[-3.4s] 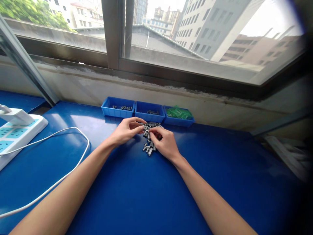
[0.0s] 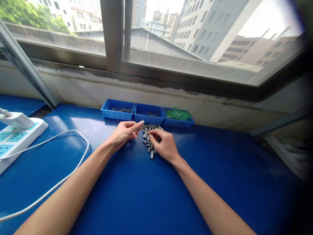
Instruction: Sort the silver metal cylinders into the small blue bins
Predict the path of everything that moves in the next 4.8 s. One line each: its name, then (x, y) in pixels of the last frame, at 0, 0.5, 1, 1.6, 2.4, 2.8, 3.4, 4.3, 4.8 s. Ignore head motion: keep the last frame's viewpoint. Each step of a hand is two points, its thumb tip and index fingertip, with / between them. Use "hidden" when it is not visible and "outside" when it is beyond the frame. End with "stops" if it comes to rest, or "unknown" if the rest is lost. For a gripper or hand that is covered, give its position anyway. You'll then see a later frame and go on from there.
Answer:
silver metal cylinder: (141, 125) (135, 117) (127, 110) hidden hidden hidden hidden hidden hidden
silver metal cylinder: (152, 155) (152, 155) (152, 155) (152, 154) (152, 151) (152, 150) (151, 147) (154, 144) hidden
silver metal cylinder: hidden hidden hidden hidden hidden hidden hidden (152, 137) (156, 130)
left hand: (145, 123)/(141, 130) (137, 117)/(136, 116) (125, 108)/(124, 104) (143, 134)/(146, 133) (143, 135)/(146, 134) (143, 137)/(147, 136) (141, 146)/(145, 147) (143, 147)/(146, 146) (146, 145)/(146, 145)
right hand: (150, 136)/(148, 135) (152, 134)/(149, 133) (152, 134)/(149, 133) (150, 161)/(151, 156) (152, 152)/(152, 150) (154, 153)/(156, 153) (154, 150)/(157, 150) (152, 141)/(157, 135) (158, 128)/(157, 129)

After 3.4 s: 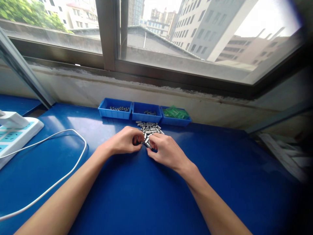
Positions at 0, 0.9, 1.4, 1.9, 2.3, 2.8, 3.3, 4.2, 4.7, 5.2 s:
silver metal cylinder: hidden (150, 135) (154, 128) (157, 112) hidden hidden hidden hidden hidden hidden
silver metal cylinder: hidden hidden (143, 139) (140, 126) (139, 124) (137, 124) (118, 108) hidden hidden hidden
silver metal cylinder: hidden hidden hidden hidden hidden hidden hidden (142, 133) (136, 123) (134, 122)
left hand: (138, 145)/(142, 145) (140, 145)/(144, 144) (144, 143)/(144, 143) (142, 128)/(140, 126) (140, 126)/(140, 124) (139, 122)/(139, 125) (119, 108)/(117, 106) (141, 137)/(145, 132) (139, 121)/(139, 122) (136, 119)/(135, 123)
right hand: (151, 148)/(155, 148) (149, 139)/(154, 133) (155, 126)/(155, 127) (157, 112)/(156, 109) (157, 127)/(155, 126) (153, 130)/(150, 129) stops

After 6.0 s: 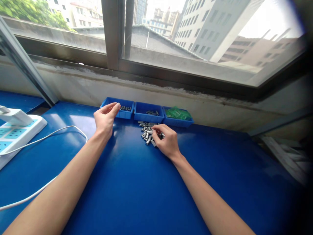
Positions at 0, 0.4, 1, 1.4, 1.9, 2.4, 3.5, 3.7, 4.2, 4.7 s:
silver metal cylinder: hidden hidden hidden hidden (139, 141) (138, 139) (137, 123) (134, 120) hidden hidden
left hand: (119, 104)/(117, 104) (144, 138)/(143, 133) (146, 143)/(143, 135) (142, 140)/(146, 136) (141, 128)/(143, 123) (142, 158)/(139, 143) (142, 120)/(138, 127) (137, 117)/(134, 120) (134, 116)/(134, 111) (141, 139)/(143, 140)

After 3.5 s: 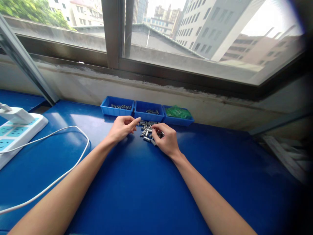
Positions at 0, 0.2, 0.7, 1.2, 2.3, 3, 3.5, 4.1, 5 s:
silver metal cylinder: hidden hidden hidden (143, 136) (143, 131) (135, 117) (123, 106) hidden hidden
left hand: (142, 119)/(138, 126) (137, 116)/(134, 118) (134, 115)/(134, 110) (142, 138)/(143, 139) (144, 133)/(144, 130) (137, 116)/(135, 117) (127, 107)/(124, 101) (144, 136)/(148, 135) (143, 140)/(145, 140)

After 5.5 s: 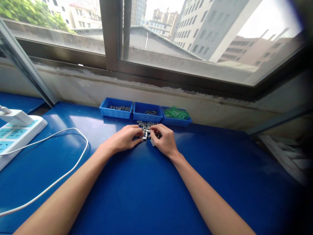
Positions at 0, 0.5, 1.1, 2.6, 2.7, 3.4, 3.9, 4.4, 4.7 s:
silver metal cylinder: hidden hidden (151, 130) (153, 112) (152, 112) hidden hidden hidden hidden
left hand: (142, 139)/(143, 139) (144, 136)/(148, 137) (145, 126)/(144, 124) (144, 138)/(146, 136) (142, 136)/(145, 136) (144, 128)/(144, 128) (143, 143)/(142, 139) (139, 133)/(141, 135) (140, 133)/(144, 130)
right hand: (152, 131)/(150, 130) (152, 131)/(149, 131) (152, 130)/(149, 130) (153, 111)/(154, 112) (152, 112)/(153, 114) (153, 128)/(151, 131) stops

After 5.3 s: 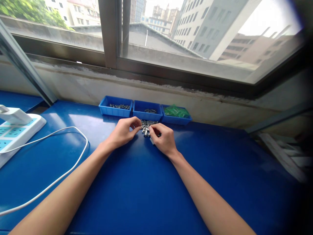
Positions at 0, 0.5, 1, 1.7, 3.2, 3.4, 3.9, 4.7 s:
silver metal cylinder: (141, 125) (142, 125) (141, 124) (138, 123) (128, 110) (120, 105) hidden hidden
left hand: (142, 127)/(143, 127) (144, 125)/(137, 131) (143, 125)/(141, 124) (142, 120)/(136, 130) (129, 107)/(128, 109) (121, 101)/(120, 102) (139, 131)/(142, 130) (141, 130)/(144, 130)

